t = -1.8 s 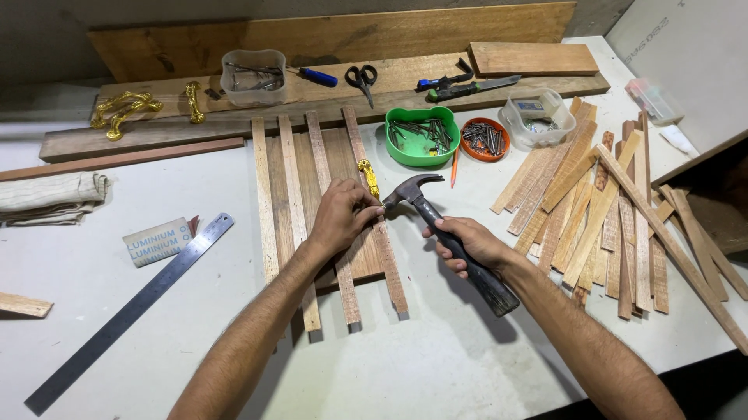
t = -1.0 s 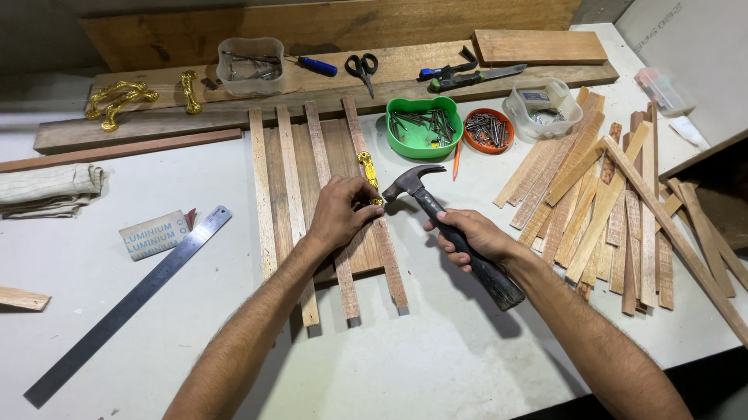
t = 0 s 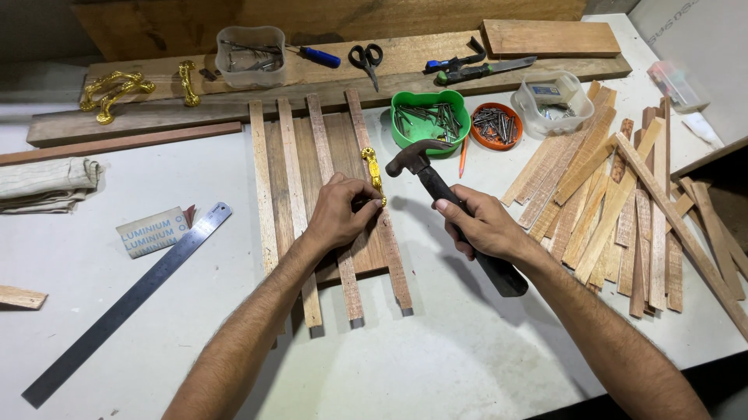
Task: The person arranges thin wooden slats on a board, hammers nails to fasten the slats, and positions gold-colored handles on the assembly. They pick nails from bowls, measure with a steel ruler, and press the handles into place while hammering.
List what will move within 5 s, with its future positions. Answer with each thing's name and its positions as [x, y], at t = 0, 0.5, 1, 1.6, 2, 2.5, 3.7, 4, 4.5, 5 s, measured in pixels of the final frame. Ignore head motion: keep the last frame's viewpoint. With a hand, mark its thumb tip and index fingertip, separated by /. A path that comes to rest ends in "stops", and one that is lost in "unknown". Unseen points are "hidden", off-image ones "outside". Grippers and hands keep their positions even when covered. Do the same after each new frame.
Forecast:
claw hammer with black handle: [457, 216] [460, 218] [459, 218] [455, 224] [455, 220] [456, 214] [457, 218] [452, 218] [465, 213] [481, 230]
left hand: [379, 205]/[376, 203] [379, 206]/[374, 204] [377, 207]/[371, 201] [377, 204]/[366, 201] [376, 203]/[362, 203] [372, 209]/[359, 203] [372, 209]/[362, 202] [370, 207]/[361, 202] [371, 209]/[361, 203] [362, 212]/[357, 203]
right hand: [440, 204]/[447, 219] [445, 216]/[444, 219] [442, 217]/[444, 221] [441, 223]/[438, 219] [438, 219]/[439, 222] [437, 213]/[431, 208] [443, 224]/[437, 211] [442, 223]/[436, 210] [456, 223]/[456, 208] [463, 241]/[471, 223]

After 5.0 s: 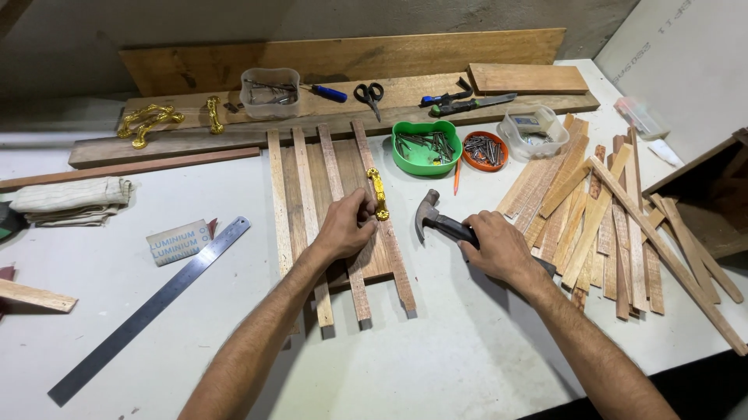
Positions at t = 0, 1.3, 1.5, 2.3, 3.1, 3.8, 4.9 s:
folded sandpaper piece: [180, 241] [183, 243] [177, 237] [310, 207] [348, 184] [355, 224] [350, 198]
left hand: [371, 222]/[367, 213] [169, 255]/[156, 243] [158, 243]/[149, 240] [308, 218]/[310, 206] [333, 196]/[336, 198] [342, 244]/[336, 246] [336, 211]/[333, 212]
right hand: [463, 246]/[470, 230] [194, 238]/[196, 225] [195, 228]/[197, 223] [334, 205]/[324, 195] [367, 190]/[348, 182] [384, 235]/[358, 228] [372, 200]/[352, 197]

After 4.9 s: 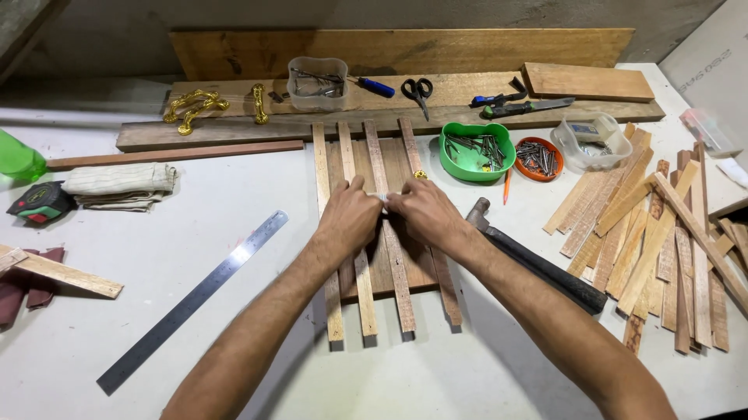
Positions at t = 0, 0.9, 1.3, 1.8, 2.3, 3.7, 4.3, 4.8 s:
folded sandpaper piece: [383, 201] [378, 179] [351, 176] [180, 267] [172, 305] stops
ornate gold handle: [259, 104] [259, 104] [259, 104] [259, 104] [259, 104] [283, 93] [351, 183] [355, 201]
left hand: [370, 214]/[366, 215] [364, 201]/[367, 196] [341, 173]/[339, 170] [166, 250]/[154, 244] [161, 237]/[143, 227] [268, 122]/[267, 105] [319, 181]/[317, 172] [334, 223]/[328, 178]
right hand: [410, 207]/[388, 201] [404, 194]/[383, 177] [375, 176]/[360, 173] [190, 250]/[195, 237] [192, 218]/[193, 201] [288, 106]/[284, 102] [351, 173]/[353, 182] [356, 190]/[356, 197]

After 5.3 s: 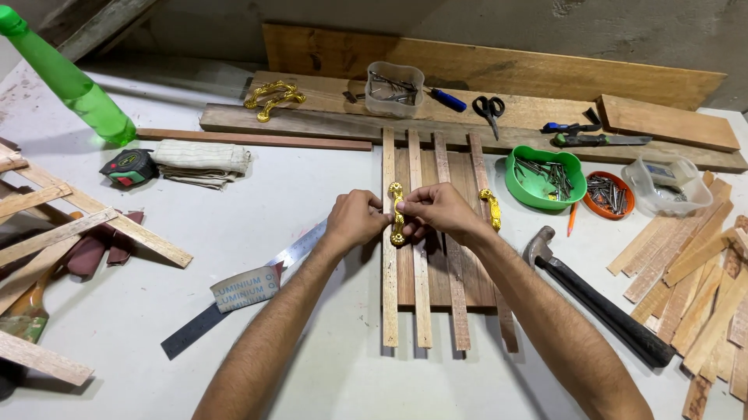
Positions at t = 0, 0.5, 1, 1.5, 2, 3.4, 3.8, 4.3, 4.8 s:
small metal nail: hidden hidden hidden hidden hidden hidden hidden [603, 199] [653, 183]
left hand: [390, 219]/[379, 212] [387, 225]/[386, 197] [393, 252]/[391, 188] [392, 252]/[393, 189] [394, 254]/[393, 191] [576, 218]/[573, 205] [585, 216]/[595, 196] [589, 206]/[601, 192] [646, 195]/[639, 192]
right hand: [400, 205]/[400, 211] [402, 205]/[402, 211] [404, 209]/[405, 214] [403, 211]/[402, 219] [403, 210]/[403, 220] [642, 252]/[639, 247] [626, 212]/[618, 206] [614, 205]/[610, 200] [670, 184]/[666, 181]

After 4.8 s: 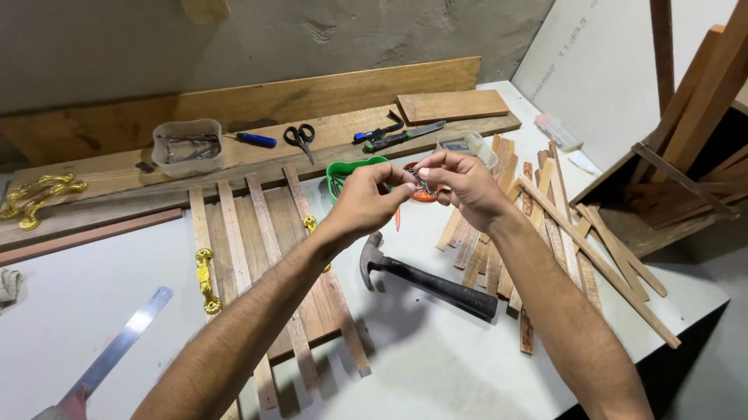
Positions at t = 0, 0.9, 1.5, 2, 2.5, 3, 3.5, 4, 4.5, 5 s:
claw hammer with black handle: [425, 280] [421, 289] [399, 249] [298, 253] [273, 244] [273, 249] [263, 260] [260, 259] [266, 263] [270, 264]
small metal nail: [415, 175] [343, 217] [184, 222] [184, 251] [212, 248] [216, 253] [218, 256] [220, 258] hidden hidden
left hand: [412, 188]/[410, 185] [343, 214]/[334, 217] [179, 225]/[176, 216] [177, 251]/[177, 245] [208, 251]/[209, 249] [213, 257]/[214, 253] [214, 260]/[214, 256] [216, 262]/[217, 257] [215, 266]/[203, 242] [248, 307]/[216, 251]
right hand: [427, 172]/[425, 170] [392, 286]/[399, 266] [375, 215]/[375, 225] [290, 223]/[283, 233] [266, 224]/[266, 237] [262, 235]/[264, 246] [246, 255]/[244, 245] [242, 253]/[244, 245] [240, 250]/[257, 257] [245, 243]/[256, 253]

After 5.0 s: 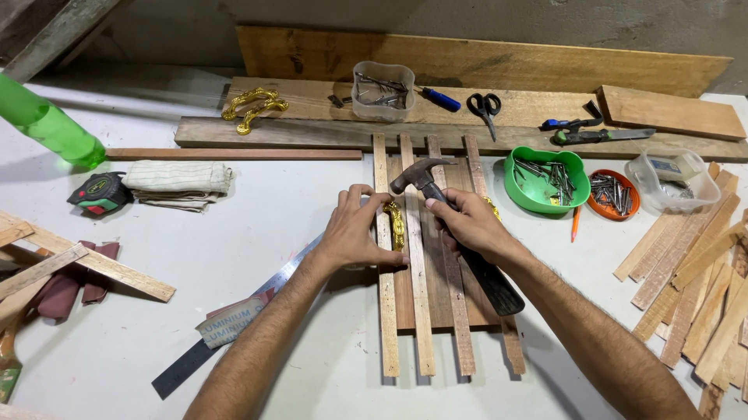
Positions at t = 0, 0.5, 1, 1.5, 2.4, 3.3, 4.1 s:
claw hammer with black handle: [459, 234] [454, 234] [425, 219] [418, 214] [417, 210] [414, 209] [443, 204]
ornate gold handle: [396, 229] [392, 232] [391, 232] [382, 231] [386, 230] [377, 233] [375, 229]
left hand: [405, 264]/[387, 200] [401, 266]/[382, 206] [396, 265]/[379, 233] [393, 266]/[380, 243] [393, 254]/[374, 200] [383, 250]/[370, 213] [381, 247]/[368, 209]
right hand: [430, 203]/[434, 216] [425, 205]/[431, 218] [389, 203]/[400, 211] [385, 201]/[398, 208] [384, 198]/[398, 205] [376, 198]/[391, 204] [404, 171]/[421, 193]

